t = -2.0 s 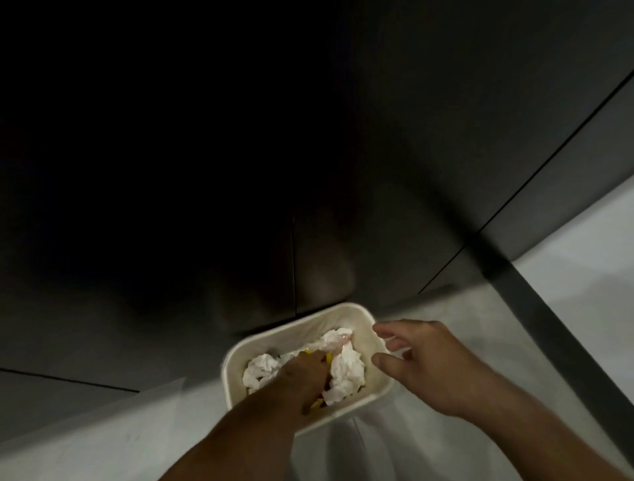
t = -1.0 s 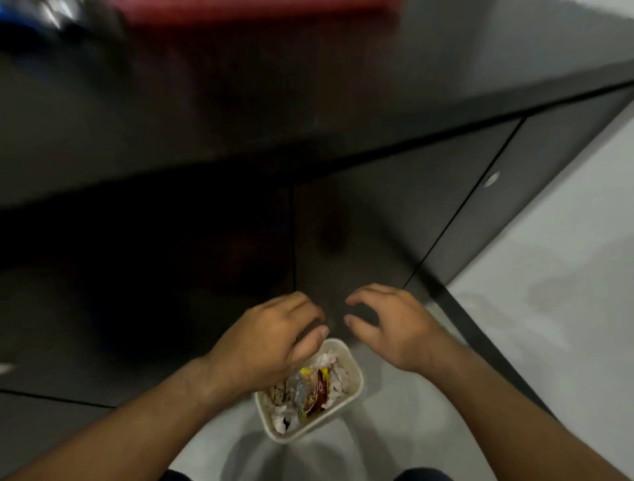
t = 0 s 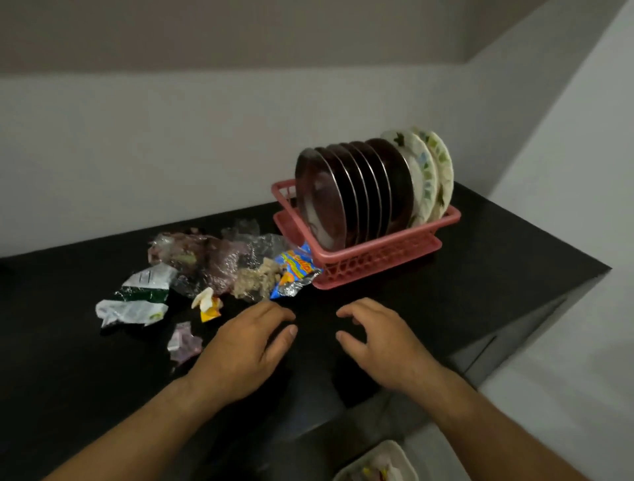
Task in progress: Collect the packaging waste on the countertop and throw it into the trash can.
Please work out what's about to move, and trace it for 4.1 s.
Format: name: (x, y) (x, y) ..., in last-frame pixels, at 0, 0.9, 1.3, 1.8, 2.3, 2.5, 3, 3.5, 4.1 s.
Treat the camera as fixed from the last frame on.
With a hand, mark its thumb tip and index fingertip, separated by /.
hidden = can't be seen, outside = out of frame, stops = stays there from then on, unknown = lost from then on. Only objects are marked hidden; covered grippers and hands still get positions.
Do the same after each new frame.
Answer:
blue and orange snack wrapper: (294, 271) (294, 271) (294, 271) (294, 271) (301, 298) (297, 306) (296, 303) (304, 303) (300, 321)
small clear plastic bag: (260, 248) (254, 251) (252, 228) (294, 265) (327, 322) (304, 346) (304, 341) (320, 312) (331, 295)
left hand: (296, 329)/(298, 320) (212, 266)/(217, 261) (214, 253)/(221, 250) (244, 262)/(250, 259) (267, 278)/(273, 276) (275, 285)/(279, 285) (277, 291)/(280, 284) (293, 322)/(301, 284) (288, 317)/(294, 308)
right hand: (333, 332)/(331, 308) (249, 273)/(265, 226) (254, 231)/(248, 225) (299, 258)/(289, 264) (331, 303)/(336, 277) (313, 331)/(319, 318) (283, 353)/(309, 322) (315, 315)/(314, 300) (327, 303)/(314, 294)

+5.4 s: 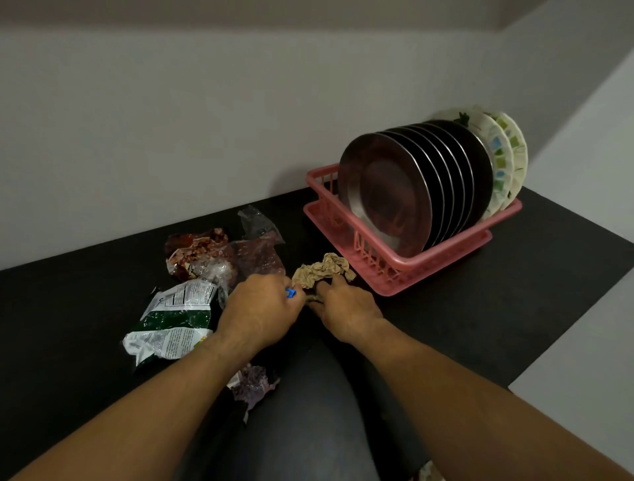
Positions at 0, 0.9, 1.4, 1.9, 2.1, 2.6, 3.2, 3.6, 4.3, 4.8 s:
blue and orange snack wrapper: (290, 293) (364, 303) (569, 404) (469, 458) (448, 470) outside (419, 470) (407, 475) outside outside
small clear plastic bag: hidden (423, 321) hidden hidden hidden hidden (430, 465) (436, 473) stops
left hand: (299, 283)/(281, 308) (376, 292)/(359, 316) (581, 381)/(549, 409) (531, 441)/(531, 472) (482, 454)/outside outside (421, 474)/(416, 463) (408, 480)/(399, 467) outside/(449, 459) outside/(629, 459)
right hand: (310, 304)/(322, 293) (405, 319)/(403, 328) (583, 376)/(603, 408) (553, 448)/(559, 469) (499, 466)/(502, 479) (408, 465)/(409, 453) outside/(421, 443) (442, 466)/(432, 445) (462, 469)/(453, 445) (633, 479)/(603, 431)

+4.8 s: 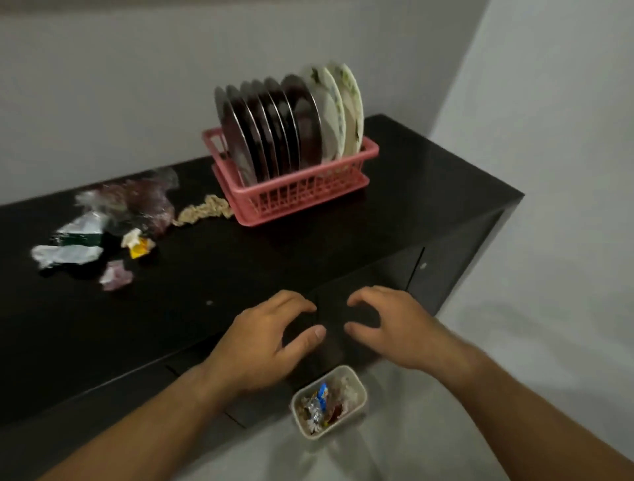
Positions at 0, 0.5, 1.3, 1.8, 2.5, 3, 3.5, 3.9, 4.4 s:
crumpled beige paper: (204, 210) (204, 210) (186, 214) (197, 224) (195, 196) hidden hidden hidden hidden
large pinkish clear plastic bag: (141, 203) (141, 203) (163, 197) (189, 214) (187, 195) (202, 224) (184, 174) (157, 171) (158, 194)
left hand: (322, 330)/(322, 304) (194, 270)/(208, 252) (132, 183)/(141, 176) (153, 228)/(152, 202) (149, 172)/(144, 187) (142, 157)/(139, 130) (154, 157)/(133, 143) (114, 159)/(115, 142) (86, 181)/(90, 180)
right hand: (342, 325)/(343, 300) (259, 281)/(257, 257) (180, 218)/(192, 197) (197, 221)/(190, 221) (186, 195)/(185, 188) (171, 159)/(180, 179) (176, 148)/(175, 164) (149, 195)/(150, 195) (118, 259)/(138, 243)

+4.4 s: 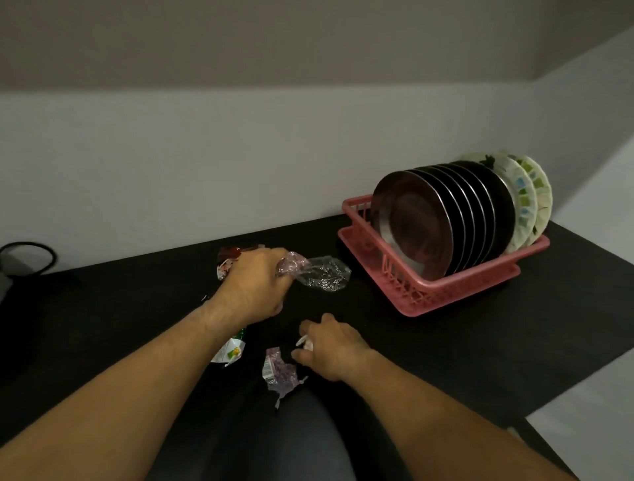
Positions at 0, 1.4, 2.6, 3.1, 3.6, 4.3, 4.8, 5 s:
large pinkish clear plastic bag: (315, 271) outside outside outside outside outside stops
yellow and white wrapper: (305, 343) outside outside hidden hidden hidden hidden hidden
left hand: (292, 270)/(296, 269) (601, 412)/(583, 392) outside outside outside outside (593, 478)/(568, 457) outside/(600, 428)
right hand: (291, 354)/(299, 329) (631, 436)/outside outside outside outside outside/(463, 478) (577, 457)/(561, 439) (622, 431)/(600, 410)

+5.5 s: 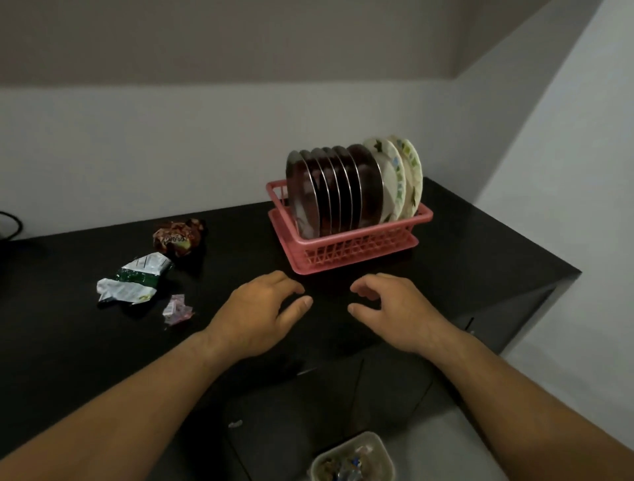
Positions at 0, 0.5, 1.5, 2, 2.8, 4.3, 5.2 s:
green and white snack packet: (134, 280) (134, 280) (172, 286) (154, 269) (174, 254) (236, 247) hidden
dark red snack wrapper: (178, 237) (178, 237) (178, 237) (172, 240) (201, 268) (291, 253) (379, 289)
left hand: (310, 300)/(308, 289) (159, 260)/(170, 256) (163, 293)/(170, 264) (138, 266)/(144, 268) (167, 244)/(156, 242) (228, 249)/(227, 232) (386, 341)/(379, 331)
right hand: (348, 306)/(346, 283) (187, 303)/(194, 282) (167, 270)/(177, 276) (165, 226)/(179, 216) (182, 270)/(188, 262) (265, 257)/(265, 257) (394, 236)/(380, 247)

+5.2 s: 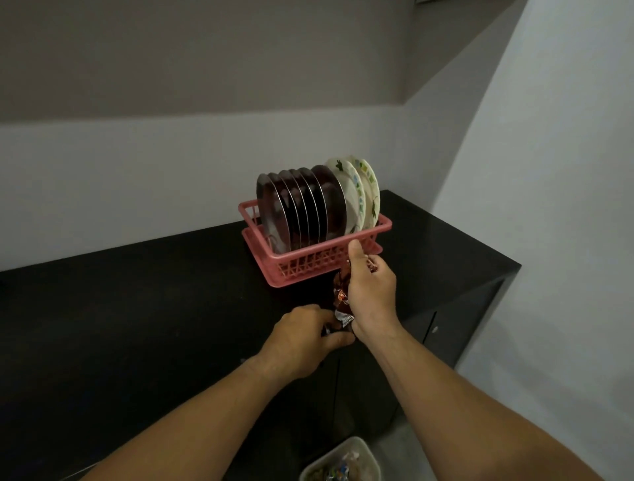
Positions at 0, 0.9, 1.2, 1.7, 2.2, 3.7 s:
green and white snack packet: hidden (354, 317) (380, 354) (358, 463) (339, 473) outside
dark red snack wrapper: (345, 293) (388, 319) (419, 354) (424, 431) (361, 461) (345, 476)
left hand: (352, 336)/(346, 329) (368, 333)/(361, 324) (389, 349)/(392, 352) (368, 474)/(364, 433) outside/(338, 447) (329, 469)/(328, 476)
right hand: (352, 244)/(341, 255) (371, 328)/(379, 317) (404, 370)/(407, 358) (408, 413)/(414, 416) (363, 474)/(363, 451) (350, 463)/(348, 458)

